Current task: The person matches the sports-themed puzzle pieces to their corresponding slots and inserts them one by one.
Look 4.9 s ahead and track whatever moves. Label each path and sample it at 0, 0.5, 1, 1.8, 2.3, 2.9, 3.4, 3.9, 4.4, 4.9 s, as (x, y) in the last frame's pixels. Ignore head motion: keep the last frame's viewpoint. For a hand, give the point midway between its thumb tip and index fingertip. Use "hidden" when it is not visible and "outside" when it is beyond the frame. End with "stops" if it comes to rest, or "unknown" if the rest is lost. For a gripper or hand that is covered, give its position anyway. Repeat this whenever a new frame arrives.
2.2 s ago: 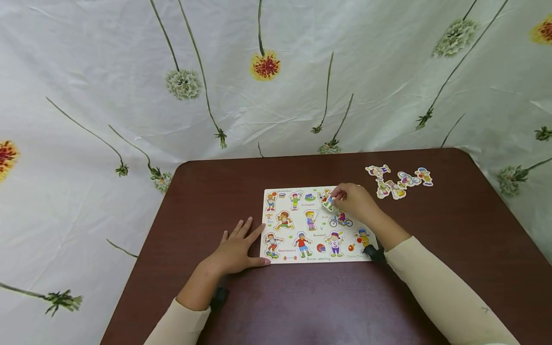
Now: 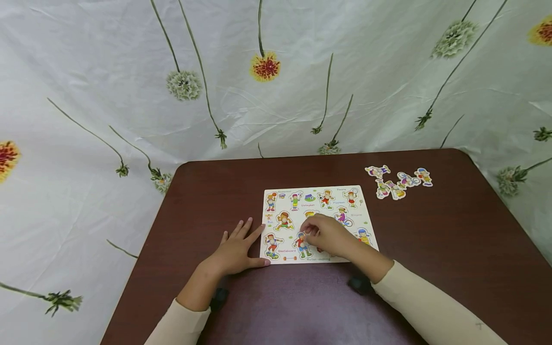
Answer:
volleyball player puzzle piece: (383, 190) (383, 190) (383, 190) (383, 190) (380, 191) (374, 189) (370, 191) (347, 196) (321, 197) (301, 197)
right hand: (293, 235) (313, 206) (344, 188) (370, 187) (369, 190) (365, 189) (354, 189) (332, 192) (306, 195) (288, 196)

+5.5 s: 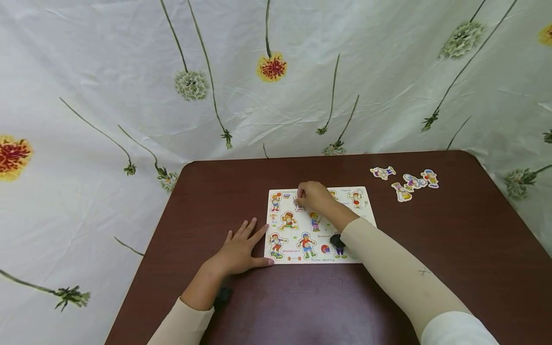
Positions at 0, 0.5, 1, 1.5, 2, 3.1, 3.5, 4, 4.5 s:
golfer puzzle piece: (403, 194) (403, 194) (403, 194) (403, 194) (403, 194) (403, 194) (400, 193) (389, 190) (368, 193)
right hand: (286, 200) (286, 202) (287, 196) (310, 181) (338, 174) (389, 187) (389, 190) (378, 188) (356, 193)

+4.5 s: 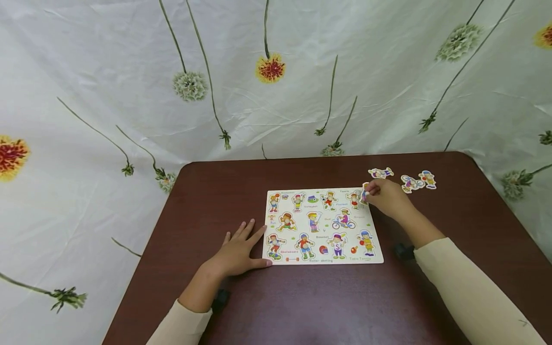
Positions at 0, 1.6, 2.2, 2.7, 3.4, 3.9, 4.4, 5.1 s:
golfer puzzle piece: (366, 194) (313, 221) stops
right hand: (354, 194) (302, 223) (301, 223) (305, 211) (329, 185) (353, 173) (369, 172) (368, 177)

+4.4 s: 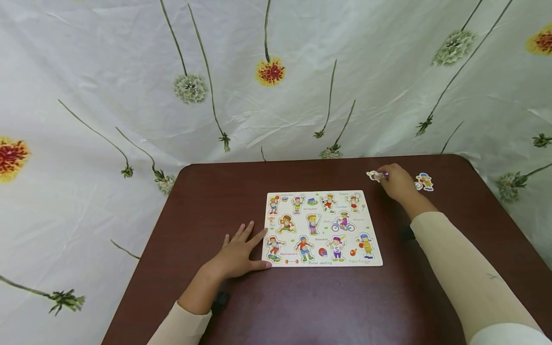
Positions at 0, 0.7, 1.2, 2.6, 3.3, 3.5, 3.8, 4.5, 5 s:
roller skater puzzle piece: (304, 249) (304, 249) (304, 249) hidden hidden (308, 237) stops
baseball player puzzle piece: (378, 176) (376, 178) (376, 178) (348, 224) (339, 235) stops
right hand: (367, 174) (367, 179) (366, 180) (335, 223) (328, 235) (327, 236) (327, 236) (340, 214) (371, 194)

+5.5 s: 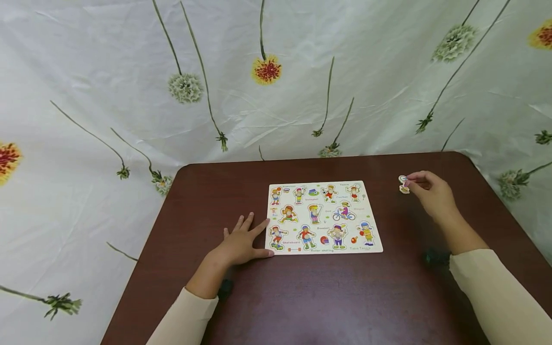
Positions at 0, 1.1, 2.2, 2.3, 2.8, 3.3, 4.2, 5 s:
cyclist puzzle piece: (406, 184) (407, 186) (398, 190) (395, 190) (371, 198) (351, 206) (344, 212) (345, 212)
right hand: (395, 180) (398, 187) (385, 189) (382, 190) (360, 198) (341, 206) (331, 212) (333, 207)

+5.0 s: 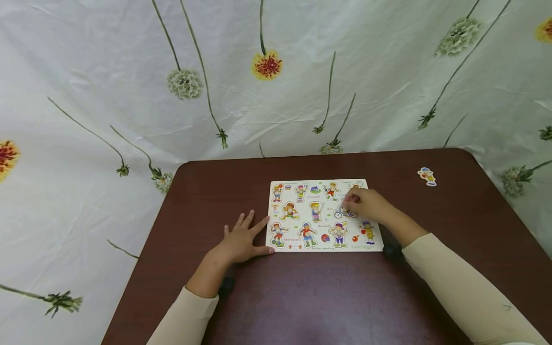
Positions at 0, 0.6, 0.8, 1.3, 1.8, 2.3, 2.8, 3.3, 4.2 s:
table tennis player puzzle piece: (427, 176) (427, 176) (427, 176) (427, 176) (427, 176) (425, 177) (427, 181) (411, 189) hidden
right hand: (334, 204) (362, 184) (372, 179) (396, 171) (413, 168) (415, 176) (416, 179) (399, 189) unknown

